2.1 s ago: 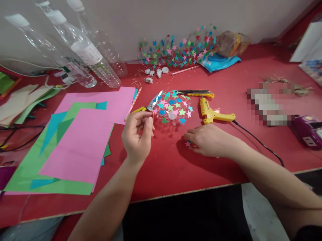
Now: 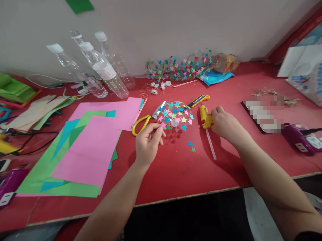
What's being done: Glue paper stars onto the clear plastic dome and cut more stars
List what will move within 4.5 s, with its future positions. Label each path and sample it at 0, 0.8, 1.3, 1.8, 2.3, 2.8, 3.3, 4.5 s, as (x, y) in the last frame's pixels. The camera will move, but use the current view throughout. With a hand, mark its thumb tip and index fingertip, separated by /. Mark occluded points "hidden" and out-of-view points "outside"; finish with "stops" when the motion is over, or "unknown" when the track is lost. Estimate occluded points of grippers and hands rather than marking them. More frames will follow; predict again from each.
yellow hot glue gun: (206, 118) (195, 133) (194, 133) (194, 133) (194, 133) (194, 136) (205, 115) (207, 120)
pink paper star: (164, 126) (163, 126) (163, 126) (163, 126) (163, 126) (163, 126) (169, 128) (176, 131)
left hand: (162, 127)/(164, 131) (162, 128)/(164, 132) (162, 128)/(164, 132) (162, 128)/(164, 132) (162, 128)/(164, 131) (162, 130)/(165, 133) (168, 130)/(169, 134) (174, 136)/(176, 129)
right hand: (216, 121)/(212, 118) (185, 141)/(193, 143) (185, 141)/(194, 142) (185, 141)/(193, 142) (185, 141)/(193, 142) (186, 142)/(196, 143) (216, 123)/(210, 119) (185, 135)/(184, 138)

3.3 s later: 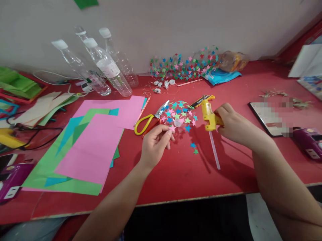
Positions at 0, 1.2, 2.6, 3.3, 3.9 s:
yellow hot glue gun: (209, 116) (232, 128) stops
pink paper star: (172, 129) (179, 131) (179, 133) (178, 128) (179, 129)
left hand: (171, 131)/(172, 135) (177, 137)/(180, 130) (178, 135)/(179, 135) (178, 129)/(178, 131) (179, 129)/(178, 132)
right hand: (221, 125)/(215, 120) (188, 136)/(188, 139) (184, 132)/(183, 133) (199, 122)/(196, 125) (199, 122)/(195, 123)

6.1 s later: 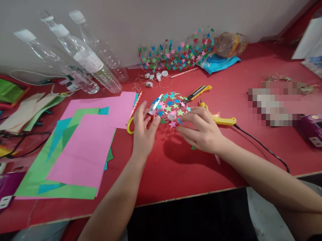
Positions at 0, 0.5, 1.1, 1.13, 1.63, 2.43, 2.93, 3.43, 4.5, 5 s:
clear plastic dome covered with paper stars: (172, 110) (168, 110) (170, 110) (169, 110) (170, 112) (172, 112) (175, 115) (177, 117) hidden hidden
pink paper star: (173, 124) (174, 122) (182, 121) (181, 121) (179, 124) (179, 109) (183, 115) (190, 120) hidden hidden
left hand: (159, 117)/(148, 102) (164, 120)/(158, 108) (160, 119)/(154, 110) (160, 119)/(153, 110) (167, 128)/(163, 116) (179, 128)/(171, 117) (185, 132)/(179, 124) (187, 133)/(182, 124) unknown
right hand: (182, 129)/(178, 129) (181, 127)/(173, 121) (194, 118)/(185, 113) (194, 118)/(185, 113) (189, 123)/(180, 102) (188, 124)/(186, 120) (183, 126)/(183, 123) (184, 124)/(189, 130) (196, 129)/(191, 129) (202, 128)/(196, 132)

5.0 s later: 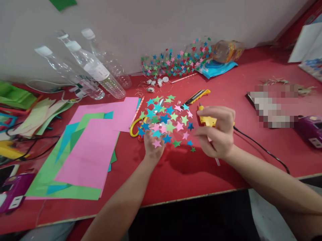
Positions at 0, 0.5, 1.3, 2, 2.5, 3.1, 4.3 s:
right hand: (199, 129)/(194, 133) (187, 116)/(185, 108) (188, 112)/(188, 106) (198, 147)/(197, 149) (197, 142)/(197, 147) (195, 141)/(196, 146) (216, 122)/(213, 120)

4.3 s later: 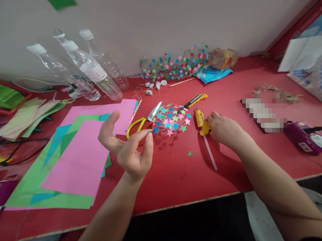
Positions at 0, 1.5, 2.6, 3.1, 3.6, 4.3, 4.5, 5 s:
yellow hot glue gun: (203, 124) (192, 136) (192, 136) (201, 118) (203, 126) (205, 124) stops
blue paper star: hidden (155, 127) (155, 127) (155, 126) (159, 129) (152, 123) stops
right hand: (213, 126)/(210, 124) (182, 146)/(183, 143) (183, 147)/(187, 146) (198, 125)/(197, 121) (213, 126)/(203, 122) (197, 136)/(178, 123) (199, 130)/(184, 123) (196, 127)/(183, 112)

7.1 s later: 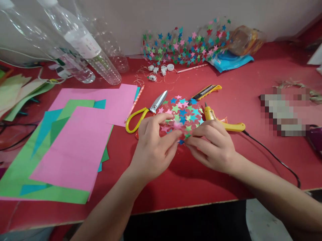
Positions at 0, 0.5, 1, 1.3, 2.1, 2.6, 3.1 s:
left hand: (175, 138)/(181, 132) (174, 135)/(178, 130) (171, 134)/(175, 132) (171, 134)/(177, 129) (174, 138)/(182, 135) (175, 140)/(185, 135) (176, 139)/(183, 135)

